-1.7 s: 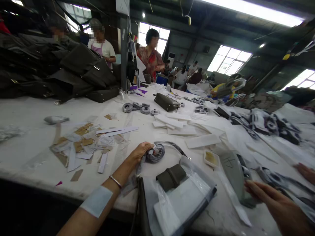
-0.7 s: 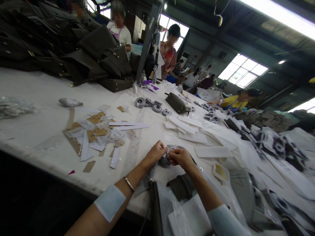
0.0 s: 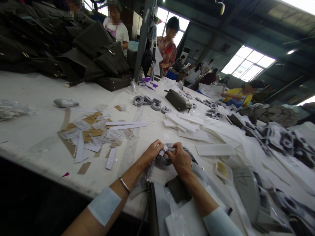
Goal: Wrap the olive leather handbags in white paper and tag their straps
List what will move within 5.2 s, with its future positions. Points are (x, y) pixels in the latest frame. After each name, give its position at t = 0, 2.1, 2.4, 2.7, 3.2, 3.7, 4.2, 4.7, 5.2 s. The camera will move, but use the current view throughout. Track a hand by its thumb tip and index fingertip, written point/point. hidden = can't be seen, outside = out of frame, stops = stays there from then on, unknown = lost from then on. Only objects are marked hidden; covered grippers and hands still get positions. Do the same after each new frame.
olive handbag wrapped in white paper: (181, 206) (179, 198) (173, 180) (178, 180) (172, 181) (176, 179) (184, 211) (203, 209) (207, 205)
coiled plastic-wrapped strap: (165, 155) (186, 151) (186, 151) (186, 151) (186, 151) (186, 151) (186, 169) (182, 173) (175, 159)
left hand: (165, 145)/(163, 148) outside/(193, 205) (159, 214)/(182, 210) (177, 179)/(180, 159) (168, 167)/(168, 155) (162, 165)/(155, 154) outside/(177, 203) (190, 218)/(179, 223) (183, 155)/(181, 147)
right hand: (169, 150)/(173, 147) (235, 207)/(229, 188) (216, 192)/(210, 183) (224, 189)/(224, 174) (204, 189)/(205, 177) (243, 219)/(236, 210) outside/(208, 234) outside/(237, 218) outside/(258, 229)

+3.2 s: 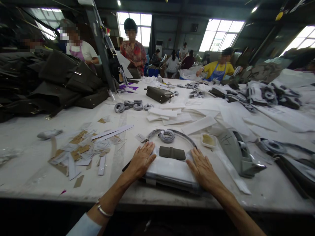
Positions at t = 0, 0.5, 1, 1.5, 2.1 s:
olive handbag wrapped in white paper: (171, 166) (173, 163) (184, 187) (201, 180) (206, 176)
coiled plastic-wrapped strap: (167, 136) (167, 136) (167, 151) (166, 155) (165, 147)
left hand: (154, 155)/(154, 145) (145, 155)/(142, 148) (173, 213)/(165, 180) (159, 185)/(161, 194) (167, 140)/(166, 134)
right hand: (190, 161)/(192, 152) (219, 172)/(219, 168) (213, 194)/(195, 195) (228, 180)/(216, 173) (250, 187)/(232, 176)

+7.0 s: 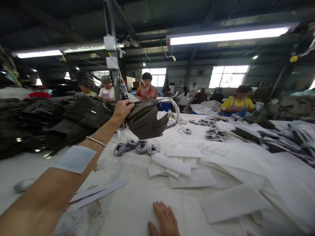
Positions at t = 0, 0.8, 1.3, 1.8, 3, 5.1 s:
olive leather handbag with gold clasp: (146, 119) outside outside outside outside outside
left hand: (134, 105)/(134, 105) outside outside outside outside unknown

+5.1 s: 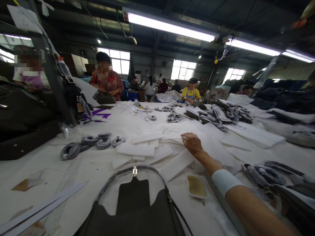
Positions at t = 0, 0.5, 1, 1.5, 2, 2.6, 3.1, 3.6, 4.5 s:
white wrapping paper sheet: (182, 136) (180, 133) (167, 161) (131, 235) outside outside outside (132, 234) outside

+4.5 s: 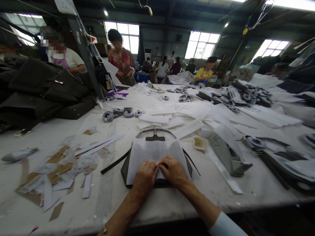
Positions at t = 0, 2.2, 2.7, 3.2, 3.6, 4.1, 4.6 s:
white foam roll: hidden hidden hidden (302, 215) (190, 197) (168, 179) (163, 181)
left hand: (156, 167)/(159, 166) (160, 175)/(160, 171) (159, 173)/(159, 164) (160, 172)/(159, 168) (162, 182)/(166, 168) (157, 172)/(164, 173) (159, 178)/(165, 170)

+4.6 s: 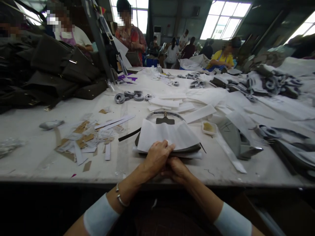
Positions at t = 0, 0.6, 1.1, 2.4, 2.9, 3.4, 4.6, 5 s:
right hand: (159, 161)/(159, 164) (174, 153)/(170, 141) (180, 157)/(171, 145) unknown

